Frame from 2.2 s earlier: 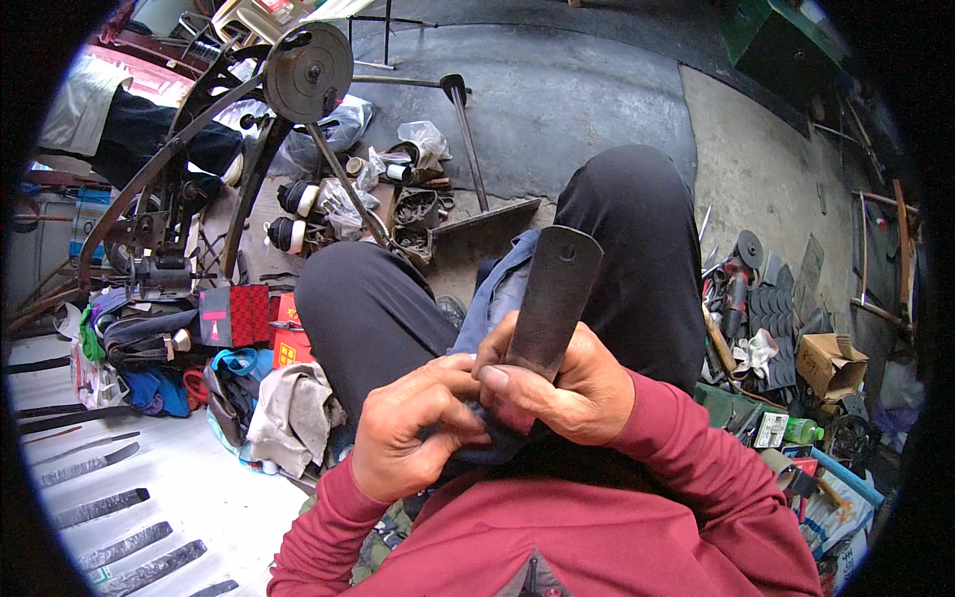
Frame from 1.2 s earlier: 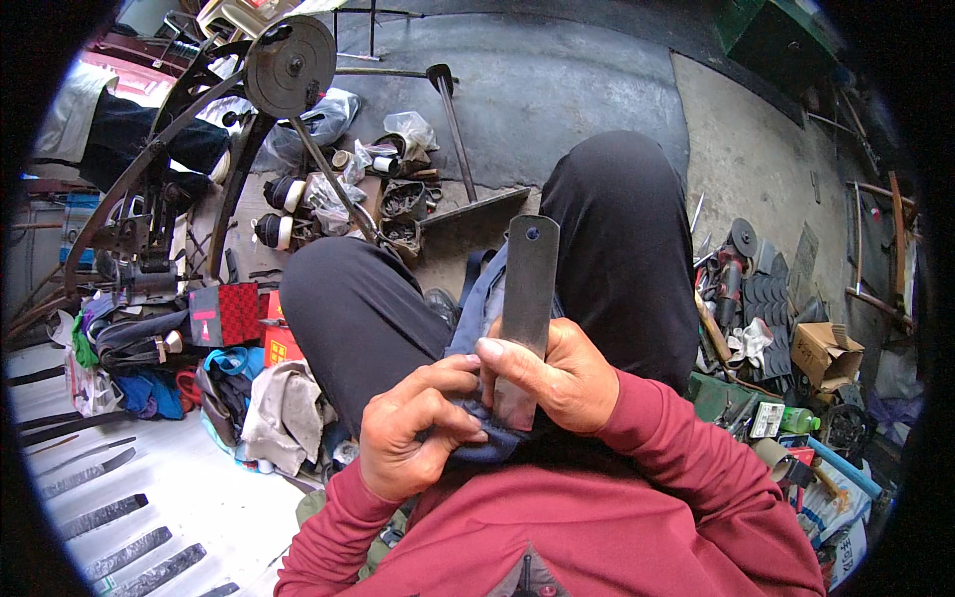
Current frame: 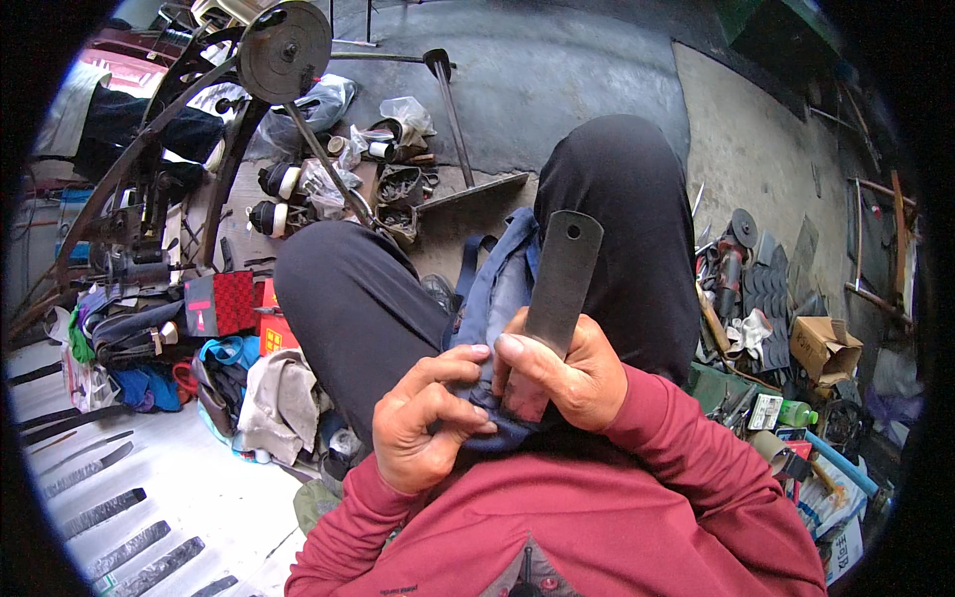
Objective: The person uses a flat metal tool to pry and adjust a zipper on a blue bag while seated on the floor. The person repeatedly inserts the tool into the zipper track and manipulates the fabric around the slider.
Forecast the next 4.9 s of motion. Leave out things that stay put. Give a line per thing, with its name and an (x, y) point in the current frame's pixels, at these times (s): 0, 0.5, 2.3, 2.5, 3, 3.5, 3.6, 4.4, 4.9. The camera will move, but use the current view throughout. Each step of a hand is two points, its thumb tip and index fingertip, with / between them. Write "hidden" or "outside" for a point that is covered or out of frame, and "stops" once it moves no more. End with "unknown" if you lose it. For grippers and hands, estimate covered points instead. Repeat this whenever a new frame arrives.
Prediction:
flat metal blade with a hole: (554, 306) (547, 308) (528, 297) (505, 308) (550, 262) (517, 331) (522, 326) (537, 339) (630, 252)
blue fabric bag: (494, 321) (490, 320) (489, 319) (489, 319) (496, 318) (501, 305) (506, 294) (497, 314) (518, 334)
left hand: (492, 424)/(478, 421) (483, 416)/(479, 418) (483, 408)/(481, 411) (475, 408)/(485, 409) (495, 405)/(493, 400) (512, 396)/(504, 397) (515, 396)/(507, 395) (545, 396)/(534, 386) (514, 417)/(513, 417)
right hand: (509, 341)/(506, 371) (496, 352)/(496, 376) (485, 348)/(492, 372) (477, 366)/(484, 373) (523, 311)/(524, 347) (535, 389)/(537, 368) (552, 394)/(558, 368) (557, 393)/(546, 381) (600, 319)/(606, 324)

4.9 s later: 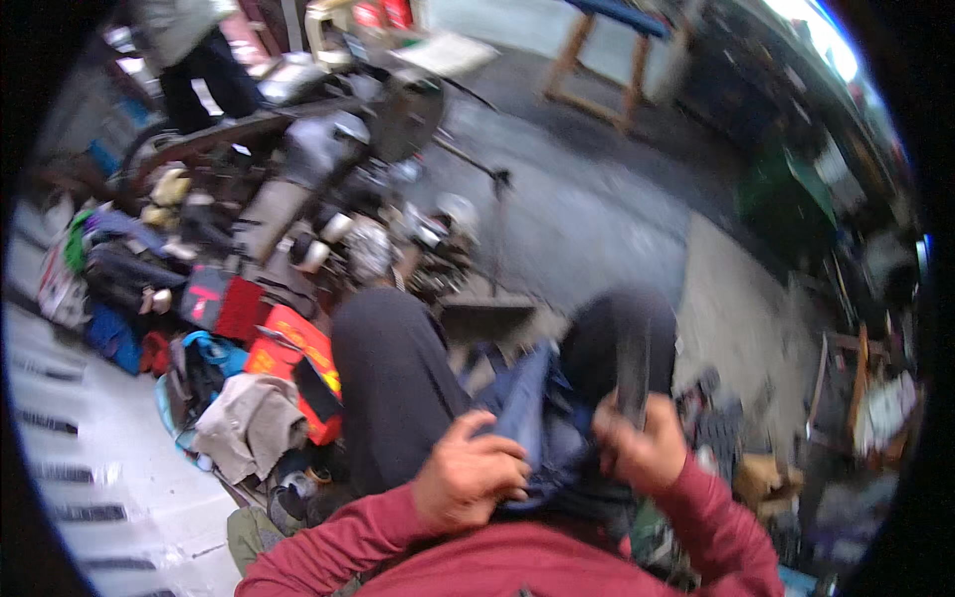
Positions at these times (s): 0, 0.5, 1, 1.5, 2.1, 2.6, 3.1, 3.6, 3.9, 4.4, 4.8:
flat metal blade with a hole: (633, 381) (639, 355) (671, 346) (659, 382) (702, 392) (721, 394) (646, 314) (691, 321) (710, 421) (753, 415) (715, 451)
blue fabric bag: (534, 425) (546, 425) (559, 414) (518, 407) (561, 389) (561, 379) (520, 347) (545, 361) (569, 392) (561, 399) (555, 394)
left hand: (512, 490)/(517, 487) (508, 477)/(508, 465) (535, 484)/(519, 470) (486, 396)/(467, 414) (647, 428)/(662, 419) (672, 424)/(667, 423) (628, 391)/(619, 395) (655, 391)/(628, 399) (662, 417)/(637, 420) (645, 418)/(637, 425) (650, 418)/(647, 423)
right hand: (601, 424)/(603, 429) (594, 391)/(589, 394) (627, 368)/(619, 345) (614, 412)/(620, 398) (663, 428)/(673, 425) (689, 426)/(689, 428) (641, 372)/(648, 382) (668, 375)/(674, 386) (720, 381)/(707, 404) (737, 405)/(734, 393) (679, 429)/(696, 419)

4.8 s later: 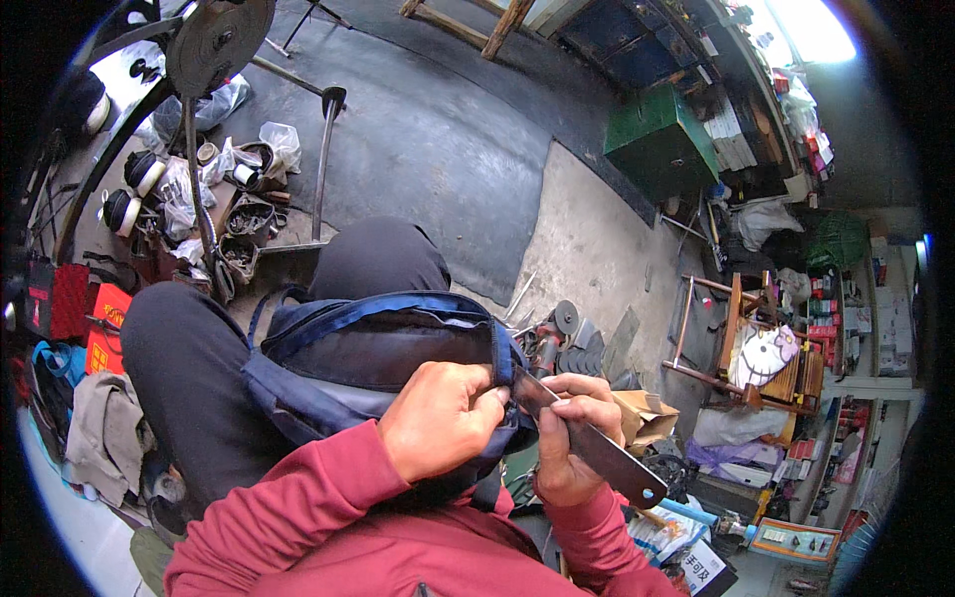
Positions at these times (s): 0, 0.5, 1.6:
flat metal blade with a hole: (588, 440) (588, 444) (570, 452)
right hand: (540, 412)/(561, 404) (539, 409)/(550, 403) (529, 411)/(536, 407)

